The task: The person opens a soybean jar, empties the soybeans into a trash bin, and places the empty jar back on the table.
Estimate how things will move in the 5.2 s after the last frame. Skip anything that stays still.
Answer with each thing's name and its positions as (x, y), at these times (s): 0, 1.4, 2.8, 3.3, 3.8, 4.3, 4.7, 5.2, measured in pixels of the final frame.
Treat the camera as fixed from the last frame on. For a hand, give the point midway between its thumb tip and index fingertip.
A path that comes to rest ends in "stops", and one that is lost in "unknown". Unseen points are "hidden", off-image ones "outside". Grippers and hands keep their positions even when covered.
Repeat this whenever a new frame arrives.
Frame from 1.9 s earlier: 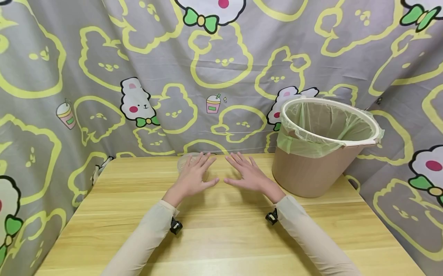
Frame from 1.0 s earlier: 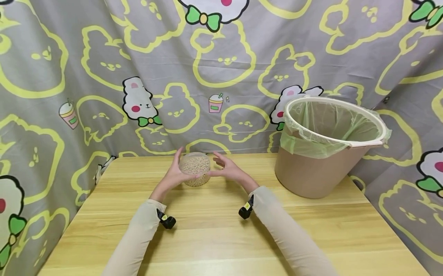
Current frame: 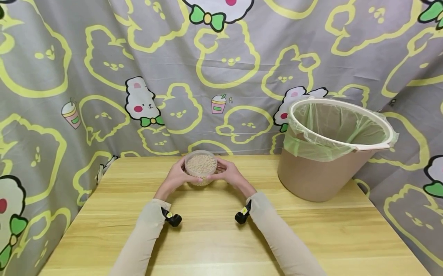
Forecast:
clear plastic soybean jar: (201, 169) (240, 145) (242, 145) (242, 146) (244, 145) stops
round translucent jar lid: (201, 163) (241, 139) (243, 138) (231, 132) (207, 132) (211, 154) (214, 168) (212, 176)
left hand: (197, 167) (236, 138) (237, 135) (225, 131) (201, 132) (206, 152) (211, 165) (206, 175)
right hand: (210, 167) (243, 145) (243, 145) (244, 145) (247, 144) stops

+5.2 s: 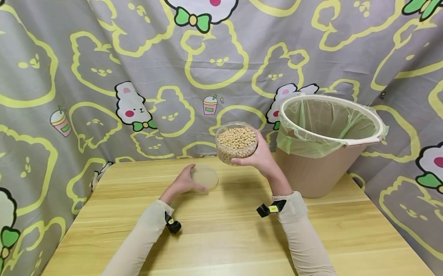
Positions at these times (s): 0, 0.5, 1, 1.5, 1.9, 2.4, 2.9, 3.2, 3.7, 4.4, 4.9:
clear plastic soybean jar: (236, 143) (233, 145) (235, 140) (247, 122) (280, 99) (334, 73) (364, 75) (375, 78) (368, 86) (358, 97) (356, 97)
left hand: (200, 176) (200, 180) (200, 180) (220, 152) (263, 131) (294, 119) (306, 125) stops
right hand: (240, 143) (238, 144) (238, 140) (249, 121) (280, 97) (335, 73) (366, 73) (375, 77) (370, 88) (364, 99) (363, 97)

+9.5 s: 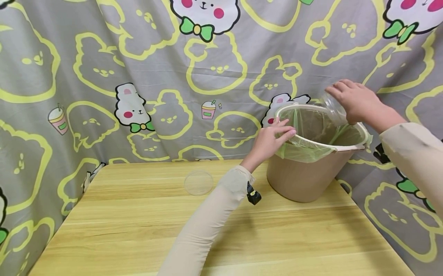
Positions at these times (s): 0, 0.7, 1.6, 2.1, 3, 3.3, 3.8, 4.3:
clear plastic soybean jar: (335, 109) (336, 110) (332, 108) (331, 110) (330, 111) (330, 111) (310, 97) (284, 100)
right hand: (344, 102) (345, 101) (342, 103) (341, 107) (339, 109) (338, 107) (318, 96) (291, 100)

